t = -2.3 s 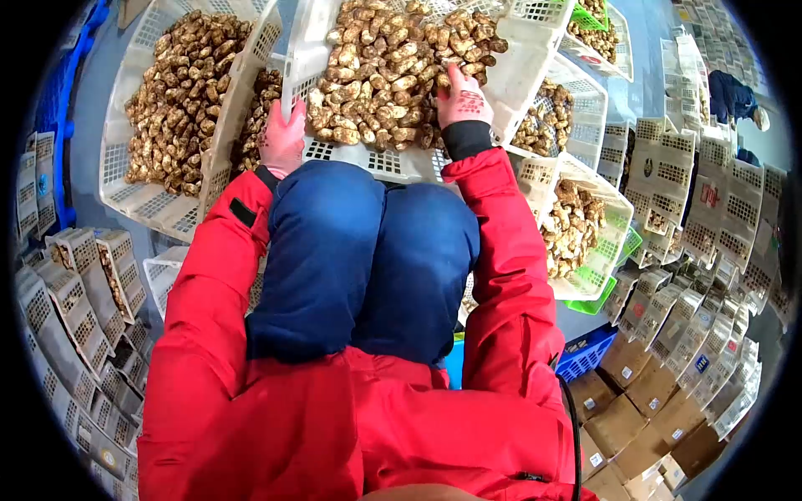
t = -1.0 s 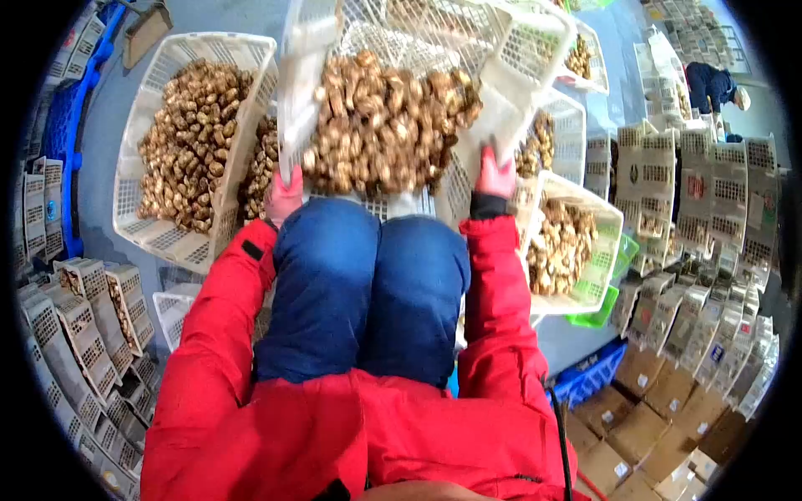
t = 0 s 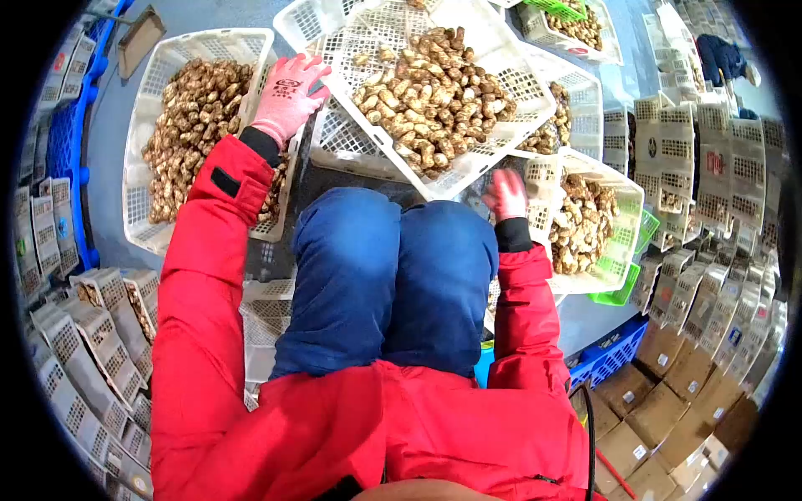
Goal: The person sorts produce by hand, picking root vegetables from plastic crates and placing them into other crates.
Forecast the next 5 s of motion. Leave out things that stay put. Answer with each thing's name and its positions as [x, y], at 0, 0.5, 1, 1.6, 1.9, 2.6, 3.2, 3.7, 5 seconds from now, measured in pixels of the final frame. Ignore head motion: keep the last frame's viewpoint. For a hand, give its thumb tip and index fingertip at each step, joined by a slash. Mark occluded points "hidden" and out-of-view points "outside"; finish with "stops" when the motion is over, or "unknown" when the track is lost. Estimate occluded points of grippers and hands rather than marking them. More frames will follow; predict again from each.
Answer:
white perforated plastic crate of produce: [436, 90] [438, 72] [420, 73] [409, 93] [414, 92] [406, 95] [404, 95] [404, 88] [411, 79]
left hand: [324, 89]/[326, 69] [348, 103]/[340, 90] [380, 143]/[393, 133] [355, 138]/[354, 127] [320, 121]/[313, 128] stops
right hand: [499, 173]/[505, 170] [556, 116]/[557, 118] [564, 66]/[556, 61] [492, 73]/[499, 77] [488, 68]/[498, 54] [453, 81]/[447, 78] [410, 106]/[414, 108] [402, 84]/[406, 92] [407, 91]/[411, 70]

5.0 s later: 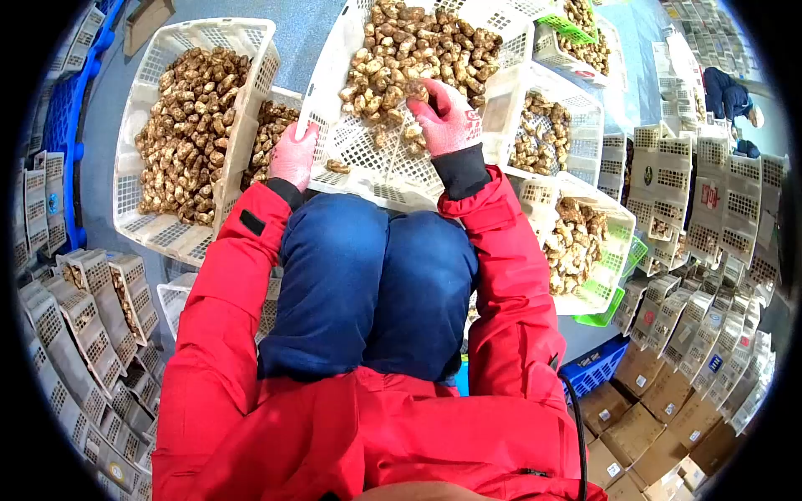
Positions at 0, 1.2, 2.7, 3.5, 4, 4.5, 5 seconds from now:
white perforated plastic crate of produce: [416, 90] [412, 108] [414, 102] [414, 99] [412, 97] [413, 99] [420, 83]
small brown root vegetable: [416, 91] [500, 327] hidden hidden hidden hidden hidden
brown root vegetable: hidden hidden hidden hidden hidden [412, 85] [424, 103]
right hand: [412, 106]/[419, 84] [498, 332]/[505, 324] [400, 108]/[387, 90] [408, 74]/[409, 68] [353, 92]/[352, 81] [422, 70]/[415, 69] [449, 88]/[419, 79]

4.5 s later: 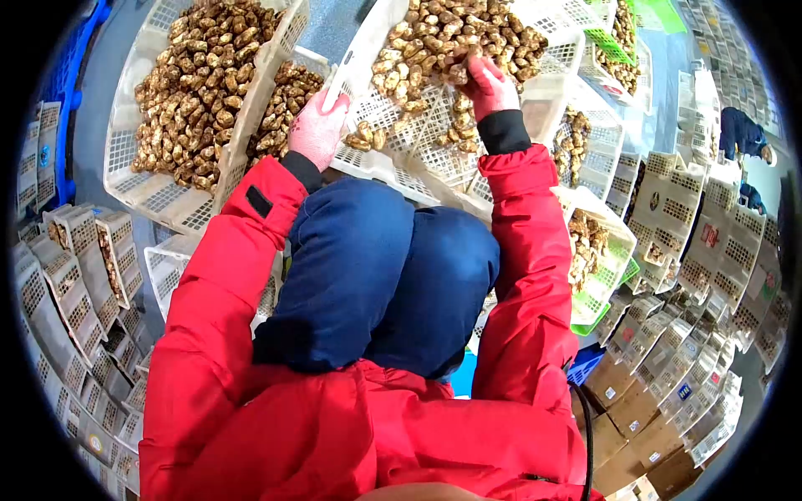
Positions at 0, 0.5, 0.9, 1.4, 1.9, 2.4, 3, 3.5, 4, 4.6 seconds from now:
white perforated plastic crate of produce: [451, 85] [461, 70] [466, 68] [466, 68] [466, 68] [466, 68] [466, 68] [466, 68] [449, 75] [458, 84]
brown root vegetable: [459, 73] [484, 102] [479, 104] [381, 160] [569, 269] [578, 325] hidden hidden hidden hidden
left hand: [346, 98]/[345, 100] [349, 102]/[344, 106] [362, 102]/[349, 80] [330, 174]/[353, 153] [539, 294]/[516, 261] [378, 165]/[391, 153] [265, 114]/[281, 114] [318, 107]/[311, 94] [326, 115]/[327, 106] [362, 97]/[356, 87]
right hand: [474, 61]/[464, 56] [516, 93]/[483, 74] [475, 113]/[468, 90] [398, 199]/[423, 115] [592, 288]/[606, 230] [581, 332]/[586, 332] [620, 328]/[621, 315] [628, 243]/[617, 220] [560, 200]/[541, 182] [549, 151]/[536, 135]

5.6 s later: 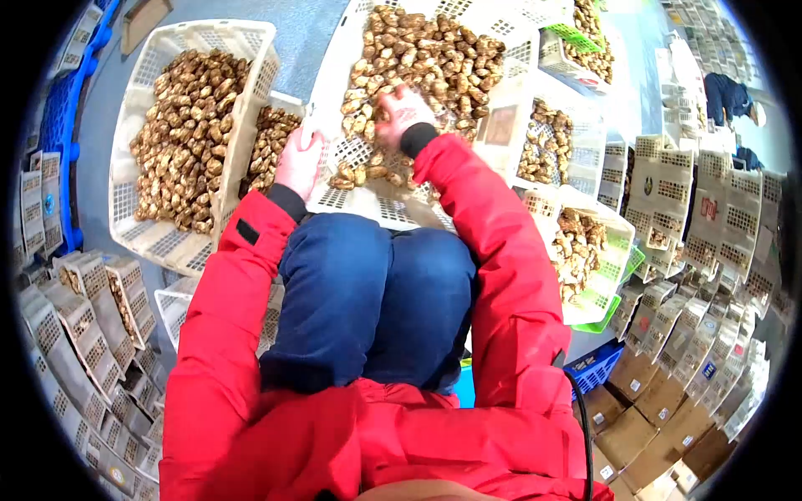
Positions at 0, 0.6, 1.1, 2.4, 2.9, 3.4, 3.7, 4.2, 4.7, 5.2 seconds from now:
white perforated plastic crate of produce: [420, 103] [418, 106] [416, 108] [418, 109] [423, 98] [426, 96] [428, 96] [420, 101] [420, 103] [476, 56]
left hand: [320, 135]/[321, 132] [320, 135]/[322, 132] [321, 135]/[319, 129] [319, 136]/[318, 130] [318, 137]/[320, 134] [321, 138]/[321, 137] [318, 137]/[317, 134] [319, 136]/[316, 132] [323, 146]/[322, 122] [318, 154]/[310, 132]
right hand: [380, 124]/[385, 100] [395, 138]/[394, 112] [466, 94]/[471, 83] [410, 143]/[399, 126] [440, 64]/[459, 54] [444, 68]/[458, 51] [430, 70]/[450, 55] [408, 71]/[429, 42] [498, 142]/[504, 141] [552, 177]/[557, 170]

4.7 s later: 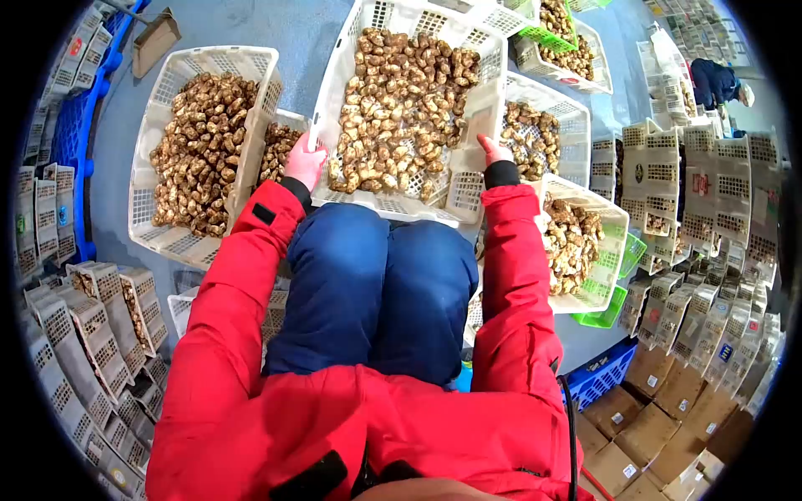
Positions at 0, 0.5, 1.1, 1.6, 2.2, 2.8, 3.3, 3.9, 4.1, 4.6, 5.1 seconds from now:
white perforated plastic crate of produce: [407, 113] [453, 66] [411, 120] [413, 119] [408, 117] [410, 117] [409, 110] [408, 112] [410, 113] stops
brown root vegetable: hidden hidden hidden hidden hidden hidden hidden [361, 85] [463, 71] hidden hidden
left hand: [323, 151]/[322, 131] [318, 151]/[310, 134] [333, 149]/[332, 134] [324, 153]/[322, 147] [325, 153]/[320, 144] [323, 154]/[323, 148] stops
right hand: [478, 139]/[486, 139] [525, 159]/[530, 153] [491, 132]/[497, 127] [414, 133]/[425, 118] [432, 130]/[434, 102] [537, 111]/[567, 101] [409, 74]/[401, 54] [364, 92]/[361, 75] [467, 67]/[469, 52] [380, 160]/[374, 138] [415, 131]/[419, 121]

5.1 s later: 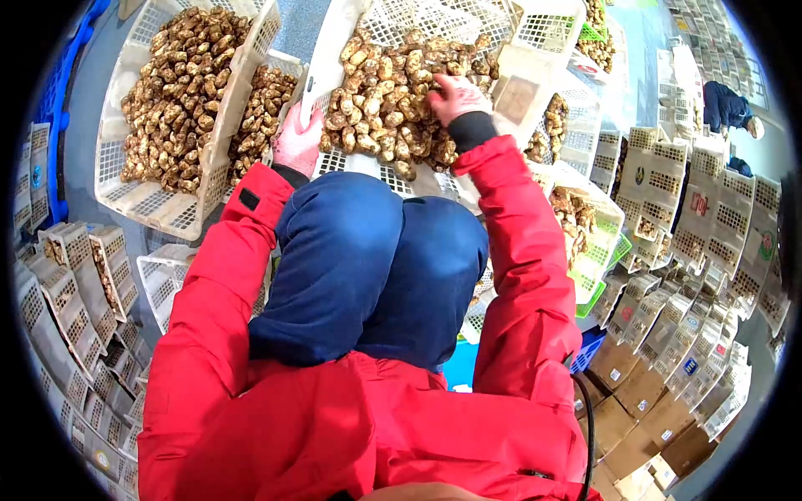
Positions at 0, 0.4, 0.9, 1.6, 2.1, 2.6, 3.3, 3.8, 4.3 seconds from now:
pale-tipped brown root vegetable: hidden hidden [463, 49] [543, 98] hidden hidden hidden hidden hidden
right hand: [432, 92]/[437, 81] [421, 127]/[421, 104] [463, 64]/[463, 52] [552, 95]/[553, 87] [421, 127]/[426, 125] [473, 108]/[457, 89] [468, 78]/[476, 69] [461, 65]/[479, 64] [463, 53]/[476, 48]

